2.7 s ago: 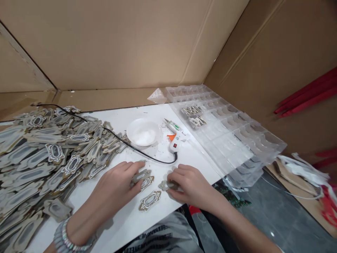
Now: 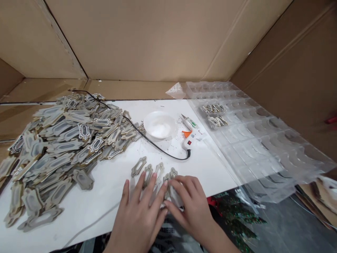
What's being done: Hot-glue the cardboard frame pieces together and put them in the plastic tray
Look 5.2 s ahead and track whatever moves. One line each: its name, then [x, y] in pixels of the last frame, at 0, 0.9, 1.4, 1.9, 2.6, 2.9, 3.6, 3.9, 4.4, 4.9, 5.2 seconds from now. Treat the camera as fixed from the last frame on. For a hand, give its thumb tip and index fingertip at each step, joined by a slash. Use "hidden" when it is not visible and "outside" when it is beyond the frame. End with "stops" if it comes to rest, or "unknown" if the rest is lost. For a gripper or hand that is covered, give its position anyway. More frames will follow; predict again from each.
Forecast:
ornate cardboard frame piece: [138, 167] [138, 167] [139, 182] [145, 177] [146, 179] [146, 179] [145, 177] [146, 175] [147, 173] [145, 174] [144, 176]
ornate cardboard frame piece: [148, 174] [152, 183] [148, 184] [153, 180] [154, 183] [154, 183] [154, 181] [154, 180] [155, 180] [154, 181] [153, 176]
ornate cardboard frame piece: [167, 184] [167, 174] [166, 176] [169, 176] [169, 176] [169, 176] [169, 172] stops
ornate cardboard frame piece: [175, 181] [175, 180] [174, 179] [174, 179] [174, 179] [174, 179] [176, 174] stops
left hand: [157, 201]/[164, 182] [121, 195]/[125, 180] [114, 199]/[122, 183] [110, 195]/[114, 179] [117, 231]/[127, 220] [113, 237]/[128, 229] [141, 194]/[148, 186] [143, 189]/[149, 182] [141, 187]/[149, 178] [142, 188]/[147, 178] [117, 187]/[122, 175]
right hand: [169, 195]/[168, 182] [160, 182]/[156, 177] [142, 206]/[136, 194] [131, 203]/[131, 187] [141, 222]/[138, 222] [140, 222]/[138, 226] [159, 183]/[157, 188] [156, 182]/[155, 188] [154, 185]/[153, 182] [157, 193]/[156, 182] [154, 187]/[154, 178]

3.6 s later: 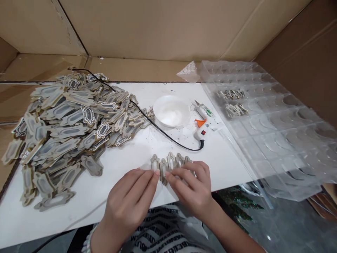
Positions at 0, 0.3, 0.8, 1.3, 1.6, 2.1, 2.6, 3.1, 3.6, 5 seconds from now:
ornate cardboard frame piece: [155, 166] [155, 164] [156, 162] [154, 162] [153, 165] [152, 163] [153, 179] [153, 179] [153, 179] hidden
ornate cardboard frame piece: [164, 171] [164, 170] [164, 169] [164, 170] [163, 165] [161, 158] [162, 159] [162, 159] [162, 159] [163, 155]
left hand: [152, 184]/[158, 177] [153, 178]/[159, 172] [150, 176]/[158, 168] [151, 177]/[156, 167] [126, 175]/[131, 163] [119, 189]/[123, 176] [123, 212]/[128, 195] [118, 221]/[134, 212] [134, 207]/[139, 206] [177, 170]/[178, 162]
right hand: [169, 174]/[167, 178] [167, 172]/[166, 178] [165, 175]/[163, 172] [167, 183]/[167, 172] [164, 176]/[164, 167] [139, 180]/[138, 169] [156, 205]/[151, 196] [165, 207]/[158, 203] [172, 195]/[170, 195] [197, 167]/[192, 168]

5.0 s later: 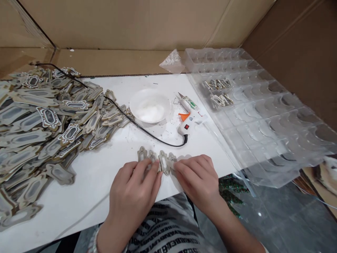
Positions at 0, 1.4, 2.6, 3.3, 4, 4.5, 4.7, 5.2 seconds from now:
ornate cardboard frame piece: hidden hidden hidden hidden hidden [135, 184] [137, 185] [138, 193]
ornate cardboard frame piece: [172, 162] [172, 160] [172, 162] [172, 162] [172, 161] [172, 164] [167, 167] [167, 167]
left hand: [158, 171]/[158, 162] [155, 173]/[156, 161] [154, 173]/[157, 161] [150, 175]/[152, 168] [147, 178]/[152, 167] [135, 192]/[129, 167] [135, 191]/[130, 172] [139, 194]/[131, 174]
right hand: [178, 166]/[173, 167] [172, 165]/[168, 163] [177, 169]/[176, 169] [160, 178]/[160, 164] [162, 177]/[163, 159] [173, 174]/[171, 162] [181, 171]/[176, 162] [152, 198]/[149, 186]

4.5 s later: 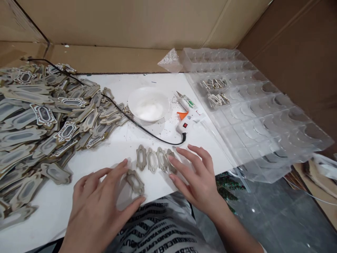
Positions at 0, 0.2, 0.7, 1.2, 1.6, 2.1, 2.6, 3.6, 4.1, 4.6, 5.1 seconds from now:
white hot glue gun: [188, 110] [188, 110] [188, 110] [188, 110] [187, 109] [186, 106] [199, 75] [175, 108] [153, 143] [146, 145] [148, 146]
ornate cardboard frame piece: [135, 182] [137, 182] [140, 188] [141, 188] [118, 177] [100, 176] [62, 150] [66, 119] [74, 119] [77, 122] [76, 122]
ornate cardboard frame piece: [172, 161] [166, 164] stops
left hand: [134, 191]/[128, 165] [134, 190]/[129, 170] [138, 192]/[130, 172] [139, 200]/[152, 177] [114, 184]/[119, 167] [97, 179]/[103, 166] [63, 153]/[62, 137] [85, 123]/[43, 105] [83, 125]/[76, 125] [86, 132]/[77, 127] [82, 131]/[75, 128]
right hand: [173, 172]/[170, 159] [180, 168]/[175, 160] [152, 196]/[149, 183] [149, 194]/[155, 180] [178, 128]/[190, 123] [183, 118]/[193, 116] [184, 103]/[193, 103] [159, 119]/[169, 125] [153, 136]/[144, 140] stops

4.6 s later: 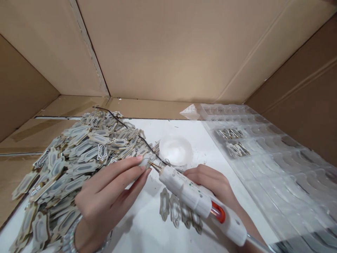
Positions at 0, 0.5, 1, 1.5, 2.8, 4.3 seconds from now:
white hot glue gun: [195, 198] [196, 199] [196, 198] [197, 199] [224, 162] [220, 166]
ornate cardboard frame piece: [140, 165] [140, 166] [141, 166] [141, 166] [164, 186] [142, 158]
left hand: [141, 172]/[143, 171] [140, 172]/[142, 172] [140, 171]/[145, 172] [141, 170]/[144, 171] [163, 187]/[156, 181] [140, 155]/[144, 143]
right hand: [190, 186]/[180, 187] [190, 185]/[181, 188] [189, 189]/[181, 188] [190, 186]/[183, 189] [200, 170]/[193, 171] [190, 175]/[191, 172]

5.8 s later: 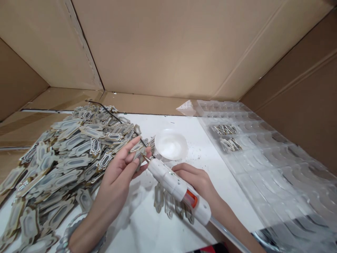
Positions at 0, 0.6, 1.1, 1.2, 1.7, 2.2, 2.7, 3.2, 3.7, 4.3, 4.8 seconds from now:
white hot glue gun: [176, 187] [176, 187] [177, 187] [177, 187] [177, 186] [180, 184] [196, 162] [195, 161] [197, 159] [197, 161] [180, 185]
ornate cardboard frame piece: [139, 156] [139, 156] [139, 156] [139, 156] [139, 156] [140, 156] [137, 151] [126, 146] hidden hidden hidden
ornate cardboard frame piece: [158, 197] [158, 197] [158, 197] [158, 197] [158, 197] [158, 197] [158, 197] [158, 197] [160, 197] [150, 168] [137, 155]
left hand: [142, 154]/[137, 138] [142, 154]/[137, 138] [142, 155]/[138, 139] [142, 155]/[138, 139] [141, 154]/[138, 138] [141, 155]/[139, 138] [135, 154]/[138, 140] [134, 147]/[134, 135] [146, 193]/[168, 179] [147, 174]/[154, 174] [136, 162]/[142, 161]
right hand: [174, 182]/[168, 188] [175, 183]/[172, 190] [176, 184]/[173, 192] [176, 184]/[173, 192] [177, 185]/[176, 191] [182, 183]/[179, 190] [186, 169]/[188, 173] [186, 166]/[190, 173] [186, 164]/[190, 171] [186, 167]/[189, 172] [179, 183]/[175, 188]

